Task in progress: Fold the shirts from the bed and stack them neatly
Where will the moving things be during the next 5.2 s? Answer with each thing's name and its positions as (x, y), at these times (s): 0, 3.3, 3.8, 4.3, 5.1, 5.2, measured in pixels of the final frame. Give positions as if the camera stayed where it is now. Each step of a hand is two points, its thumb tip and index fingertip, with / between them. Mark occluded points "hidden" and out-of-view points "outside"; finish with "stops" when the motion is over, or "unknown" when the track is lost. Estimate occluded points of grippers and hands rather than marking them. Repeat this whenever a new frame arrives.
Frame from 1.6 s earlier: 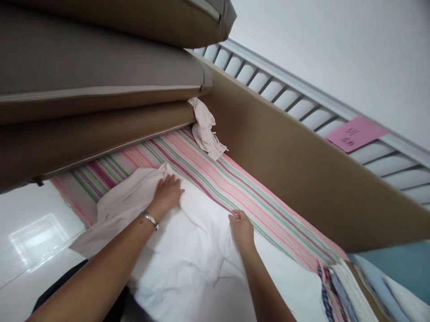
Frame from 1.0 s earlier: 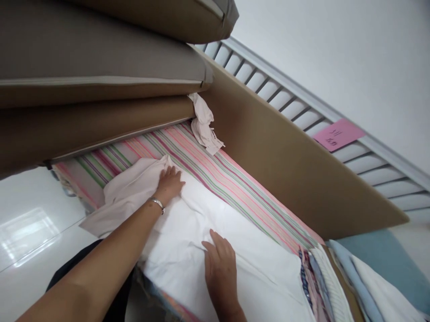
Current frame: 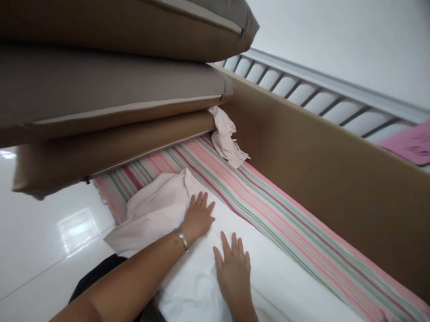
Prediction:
white collared shirt with black neck label: (205, 259) (217, 284) (206, 278) (212, 266) outside outside
left hand: (214, 219)/(214, 204) (224, 239)/(241, 254) (212, 267)/(215, 246) (209, 259)/(210, 245) outside outside
right hand: (215, 248)/(221, 232) (246, 275)/(251, 243) outside/(276, 315) (278, 282)/(273, 284) outside outside

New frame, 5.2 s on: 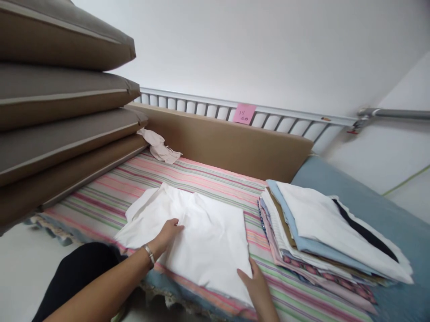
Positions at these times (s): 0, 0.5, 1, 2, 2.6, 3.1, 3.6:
left hand: (183, 229)/(180, 229) (180, 213)/(181, 211) (187, 215)/(185, 217) (185, 216)/(186, 217) (207, 213)/(203, 203) (134, 208)/(129, 210) (141, 204)/(138, 206)
right hand: (240, 267)/(243, 256) (241, 244)/(239, 236) (214, 231)/(212, 224) (219, 232)/(217, 224) (223, 233)/(228, 223) (200, 235)/(204, 224) (168, 257)/(171, 239)

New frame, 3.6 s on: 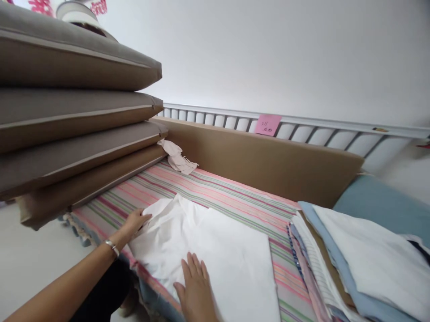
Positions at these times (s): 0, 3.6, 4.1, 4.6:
white collared shirt with black neck label: (205, 253) (207, 273) (290, 299) outside
right hand: (177, 282)/(182, 260) outside/(245, 321) outside outside

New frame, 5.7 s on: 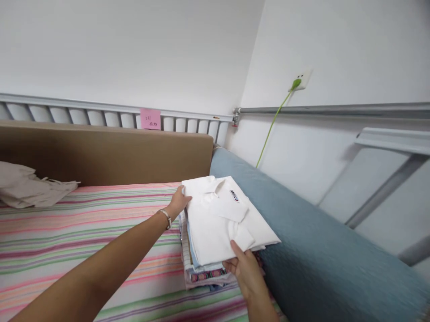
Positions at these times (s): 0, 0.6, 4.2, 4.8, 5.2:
white collared shirt with black neck label: (223, 219) (212, 216) stops
small white blouse with ties: (30, 188) (30, 188) outside outside outside
left hand: (193, 196)/(184, 184) outside/(18, 319) unknown
right hand: (233, 240)/(233, 238) (195, 212)/(202, 201) outside outside outside

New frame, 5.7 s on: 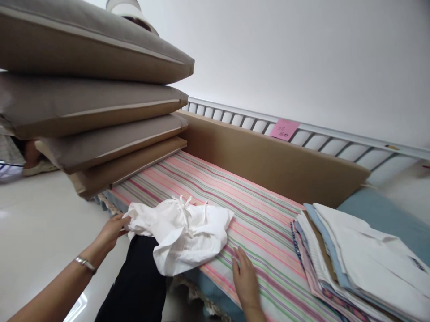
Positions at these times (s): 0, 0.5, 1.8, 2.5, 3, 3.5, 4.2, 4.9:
small white blouse with ties: (183, 233) (181, 228) (182, 229) (184, 223) (178, 232) (176, 231) (178, 229) (173, 226)
left hand: (133, 218)/(133, 215) (166, 257)/(179, 250) (180, 244)/(181, 222) (157, 223)/(162, 223) (161, 247)/(173, 231) unknown
right hand: (232, 259)/(231, 249) (200, 255)/(195, 246) (189, 240)/(186, 238) (209, 242)/(206, 234) (217, 246)/(212, 232) (217, 247)/(214, 235) (209, 227)/(207, 221) (205, 228)/(203, 219)

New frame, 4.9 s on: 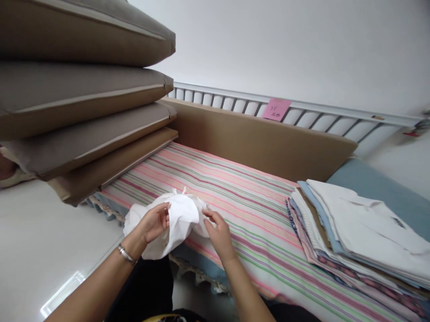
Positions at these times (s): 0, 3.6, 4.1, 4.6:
small white blouse with ties: (171, 222) (225, 225) (228, 232) (227, 230)
left hand: (173, 205)/(171, 205) (181, 222)/(177, 225) (179, 228)/(175, 230) (173, 230)/(173, 229)

